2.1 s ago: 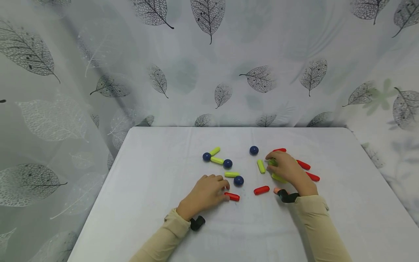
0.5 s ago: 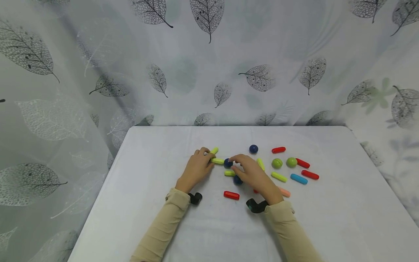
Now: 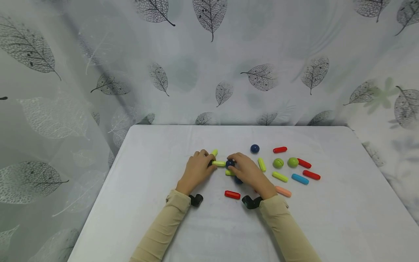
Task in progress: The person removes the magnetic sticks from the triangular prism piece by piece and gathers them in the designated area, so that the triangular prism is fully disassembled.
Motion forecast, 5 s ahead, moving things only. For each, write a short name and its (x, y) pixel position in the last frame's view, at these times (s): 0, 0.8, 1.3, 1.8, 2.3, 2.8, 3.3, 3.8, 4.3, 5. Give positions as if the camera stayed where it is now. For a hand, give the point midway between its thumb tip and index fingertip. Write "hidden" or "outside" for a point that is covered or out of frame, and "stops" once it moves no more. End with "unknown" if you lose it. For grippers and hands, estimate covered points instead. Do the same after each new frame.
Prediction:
dark blue magnetic ball: (230, 164) (231, 163) (235, 160) (238, 159) (239, 160) (241, 163) stops
dark blue magnetic ball: (209, 163) (212, 164) (210, 164) (209, 164) (205, 167) (202, 177) (200, 183) stops
yellow-green magnetic stick: (219, 164) (220, 164) (219, 164) (218, 164) (215, 167) (213, 175) (211, 181) (212, 179) (212, 179) (229, 185)
yellow-green magnetic stick: (215, 153) (215, 154) (214, 154) (214, 155) (211, 156) (206, 165) (205, 170) stops
left hand: (217, 164) (219, 165) (218, 165) (217, 165) (214, 167) (211, 177) (210, 183) (207, 179) stops
right hand: (229, 164) (228, 165) (231, 161) (235, 160) (236, 160) (222, 173) (214, 182) (215, 181) (215, 181) (232, 188)

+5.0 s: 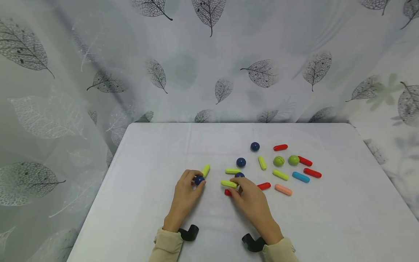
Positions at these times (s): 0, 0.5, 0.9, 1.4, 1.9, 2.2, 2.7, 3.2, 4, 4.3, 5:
dark blue magnetic ball: (199, 180) (200, 180) (202, 182) (203, 180) (207, 183) (213, 188) (218, 194) (213, 191) (210, 190) (206, 186) (192, 173)
yellow-green magnetic stick: (228, 184) (239, 188) (239, 188) (241, 190) stops
yellow-green magnetic stick: (206, 171) (208, 172) (211, 174) (213, 174) (218, 175) (226, 182) (230, 191) (226, 193) (226, 195) (233, 191) (283, 178)
left hand: (206, 180) (207, 180) (209, 181) (209, 179) (210, 179) (216, 184) (221, 190) (222, 192) (220, 190) (215, 186) (198, 175)
right hand: (232, 187) (242, 190) (242, 191) (244, 193) (243, 191) (237, 189) (230, 192) (226, 195) (225, 197) (232, 193) (283, 179)

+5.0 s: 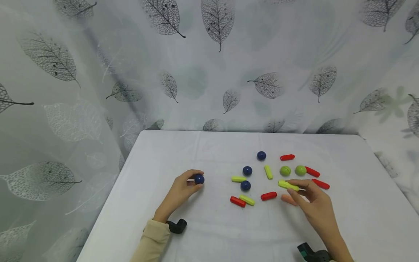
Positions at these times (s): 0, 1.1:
dark blue magnetic ball: (199, 179) (210, 183)
yellow-green magnetic stick: (289, 186) (311, 203)
left hand: (205, 181) (216, 185)
right hand: (289, 187) (314, 204)

